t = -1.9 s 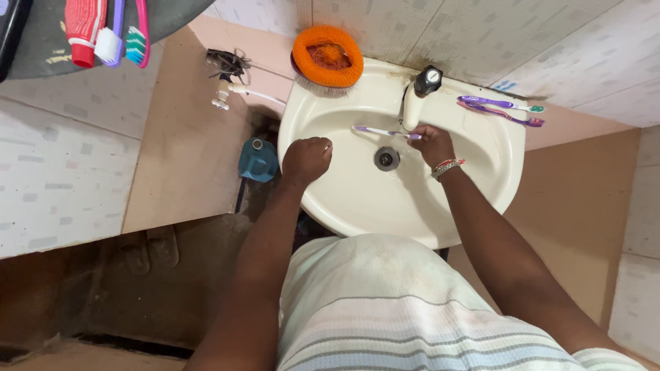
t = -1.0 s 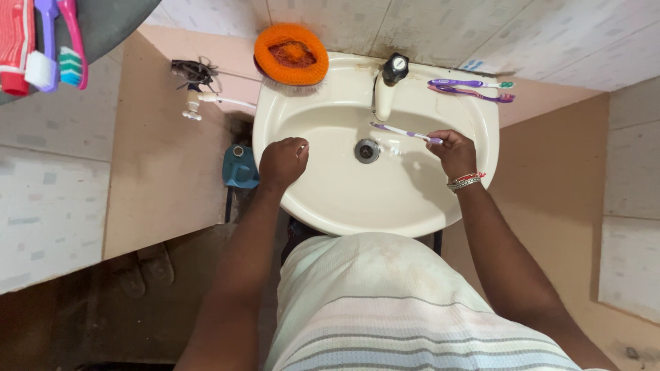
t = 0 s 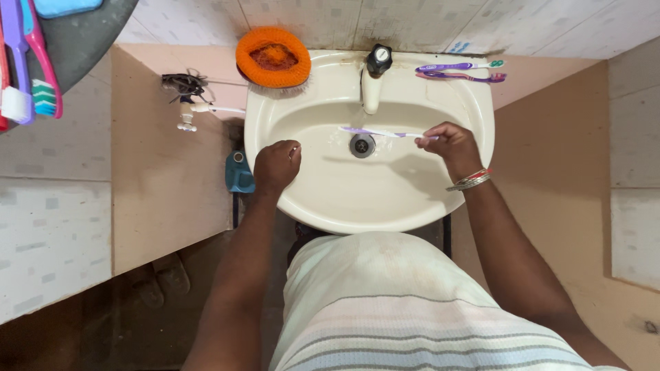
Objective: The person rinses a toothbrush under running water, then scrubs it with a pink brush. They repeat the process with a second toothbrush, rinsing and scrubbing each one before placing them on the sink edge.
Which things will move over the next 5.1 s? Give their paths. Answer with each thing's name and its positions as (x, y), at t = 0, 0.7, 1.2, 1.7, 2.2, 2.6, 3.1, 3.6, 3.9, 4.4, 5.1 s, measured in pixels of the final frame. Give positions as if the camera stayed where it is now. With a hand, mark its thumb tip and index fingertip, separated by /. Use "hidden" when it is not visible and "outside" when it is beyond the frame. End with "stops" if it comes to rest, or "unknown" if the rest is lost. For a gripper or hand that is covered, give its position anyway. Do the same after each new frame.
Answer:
purple and white toothbrush: (390, 134) (424, 143) (403, 131) (408, 131) (399, 139) (392, 147) (372, 156) (372, 161) (369, 164) (359, 163) (364, 157)
left hand: (298, 149)/(298, 147) (298, 149)/(297, 147) (298, 149)/(298, 147) (297, 149)/(296, 147) (298, 149)/(297, 146) (300, 152)/(299, 146) (352, 169)/(349, 170) (353, 172)/(348, 170) (352, 177)/(345, 176) (343, 176)/(339, 169) (340, 172)/(337, 164)
right hand: (423, 140)/(426, 137) (436, 142)/(438, 137) (423, 133)/(421, 130) (426, 124)/(427, 123) (423, 123)/(421, 125) (409, 141)/(407, 135) (401, 147)/(400, 136) (395, 155)/(388, 162) (391, 154)/(391, 166) (385, 155)/(391, 172) (395, 147)/(394, 137)

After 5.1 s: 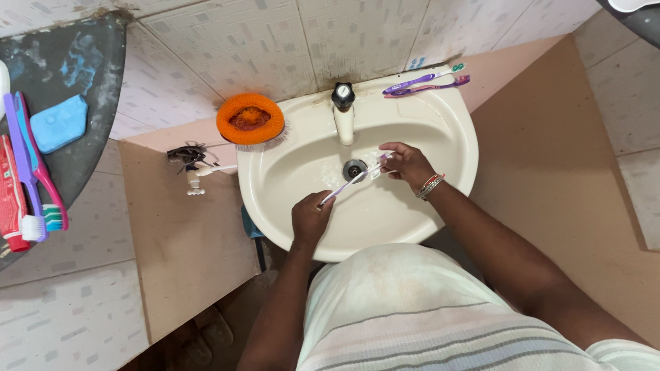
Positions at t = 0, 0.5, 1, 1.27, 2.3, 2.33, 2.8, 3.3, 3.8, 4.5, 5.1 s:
purple and white toothbrush: (356, 178) (349, 178) (322, 169) (325, 168) (321, 171) (322, 171) (326, 172) (319, 166) (324, 167) (327, 165) (349, 145)
left hand: (334, 198)/(330, 191) (330, 196)/(325, 190) (299, 194)/(294, 186) (302, 196)/(297, 187) (301, 191)/(298, 186) (301, 191)/(299, 187) (307, 192)/(303, 189) (303, 192)/(297, 188) (305, 189)/(300, 188) (308, 189)/(304, 191) (304, 188)/(298, 184)
right hand: (384, 161)/(381, 152) (377, 162)/(373, 155) (348, 147)/(344, 144) (347, 149)/(344, 144) (347, 144)/(345, 147) (345, 146)/(344, 147) (347, 139)/(346, 143) (352, 134)/(348, 134) (351, 150)/(347, 137) (347, 142)/(347, 135) (371, 141)/(370, 135)

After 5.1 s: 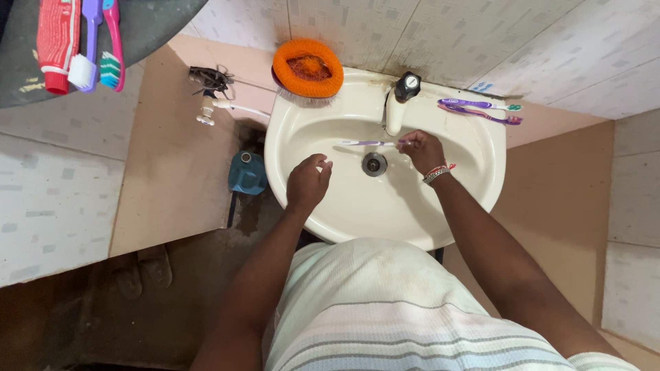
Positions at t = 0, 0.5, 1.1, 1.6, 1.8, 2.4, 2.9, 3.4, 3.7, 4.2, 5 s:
purple and white toothbrush: (377, 143) (385, 138) (394, 142) (398, 144) (397, 144) (380, 146) (345, 137) (346, 143) (344, 140) (341, 141) (347, 148)
left hand: (330, 165)/(324, 159) (330, 165)/(328, 164) (329, 167)/(327, 166) (329, 167)/(327, 166) (329, 167)/(327, 166) (333, 165)/(324, 152) (319, 144)/(321, 151) (324, 152)/(324, 145) (318, 152)/(318, 144) (313, 151)/(312, 144) (317, 153)/(319, 148)
right hand: (400, 147)/(402, 142) (409, 143)/(411, 140) (416, 148)/(418, 144) (427, 153)/(427, 148) (425, 154)/(426, 148) (412, 146)/(411, 142) (379, 132)/(376, 134) (379, 138)/(379, 131) (382, 138)/(380, 131) (386, 132)/(380, 131) (373, 151)/(372, 140)

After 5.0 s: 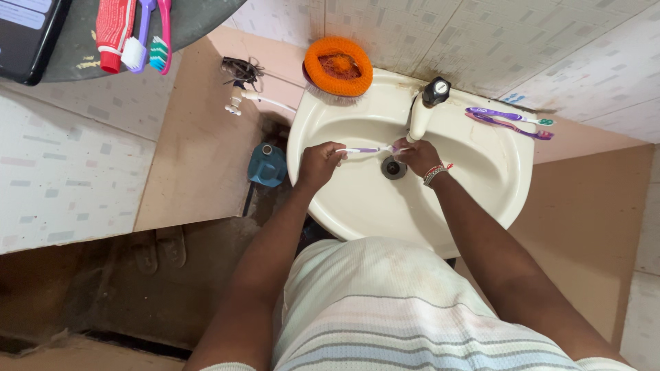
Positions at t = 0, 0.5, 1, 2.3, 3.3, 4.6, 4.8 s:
purple and white toothbrush: (372, 150) (382, 151) (416, 156) (447, 177) (377, 171) (368, 170) (366, 170)
left hand: (343, 152)/(345, 147) (341, 150)/(347, 147) (376, 152)/(383, 146) (406, 162)/(408, 159) (344, 178)/(346, 172) (338, 175)/(339, 171) (339, 174)/(338, 170)
right hand: (397, 157)/(396, 146) (405, 158)/(403, 146) (445, 167)/(446, 159) (475, 194)/(478, 186) (420, 170)/(415, 159) (402, 127)/(429, 79) (404, 128)/(429, 82)

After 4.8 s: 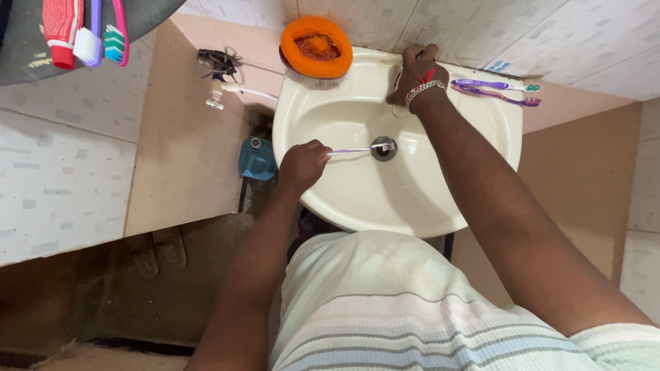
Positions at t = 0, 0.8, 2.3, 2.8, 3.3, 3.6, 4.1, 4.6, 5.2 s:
purple and white toothbrush: (358, 150) (356, 148) (371, 163) (371, 163) (374, 164) (372, 170) (370, 173) (366, 172) (389, 164)
tap with black knob: (419, 61) (422, 65) (418, 75) stops
left hand: (330, 158)/(330, 153) (329, 156)/(328, 151) (338, 156)/(333, 171) (340, 163)/(334, 174) (343, 170)/(336, 166) (342, 175)/(336, 171) (341, 174)/(338, 169) (350, 174)/(347, 169) (377, 170)/(377, 167)
right hand: (392, 104)/(414, 53) (402, 72)/(425, 59) (404, 158)/(399, 157) (402, 159)/(400, 160) (407, 170)/(408, 156) (408, 173)/(406, 167) (396, 179)/(396, 176) (383, 177)/(381, 172) (408, 165)/(406, 161)

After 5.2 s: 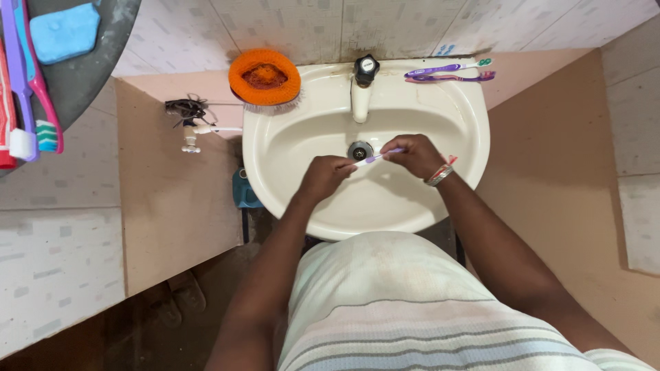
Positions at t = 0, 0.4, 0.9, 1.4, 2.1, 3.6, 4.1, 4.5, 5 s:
left hand: (355, 170)/(354, 167) (341, 175)/(341, 175) (349, 171)/(347, 166) (331, 164)/(336, 152) (342, 168)/(337, 170) (346, 165)/(355, 167) (346, 161)/(355, 163) (353, 169)/(353, 162) (352, 169)/(354, 168)
right hand: (385, 156)/(383, 153) (392, 158)/(389, 155) (396, 158)/(395, 154) (404, 150)/(400, 143) (395, 162)/(391, 154) (381, 170)/(380, 135) (376, 182)/(370, 146) (376, 179)/(370, 144) (378, 154)/(369, 152)

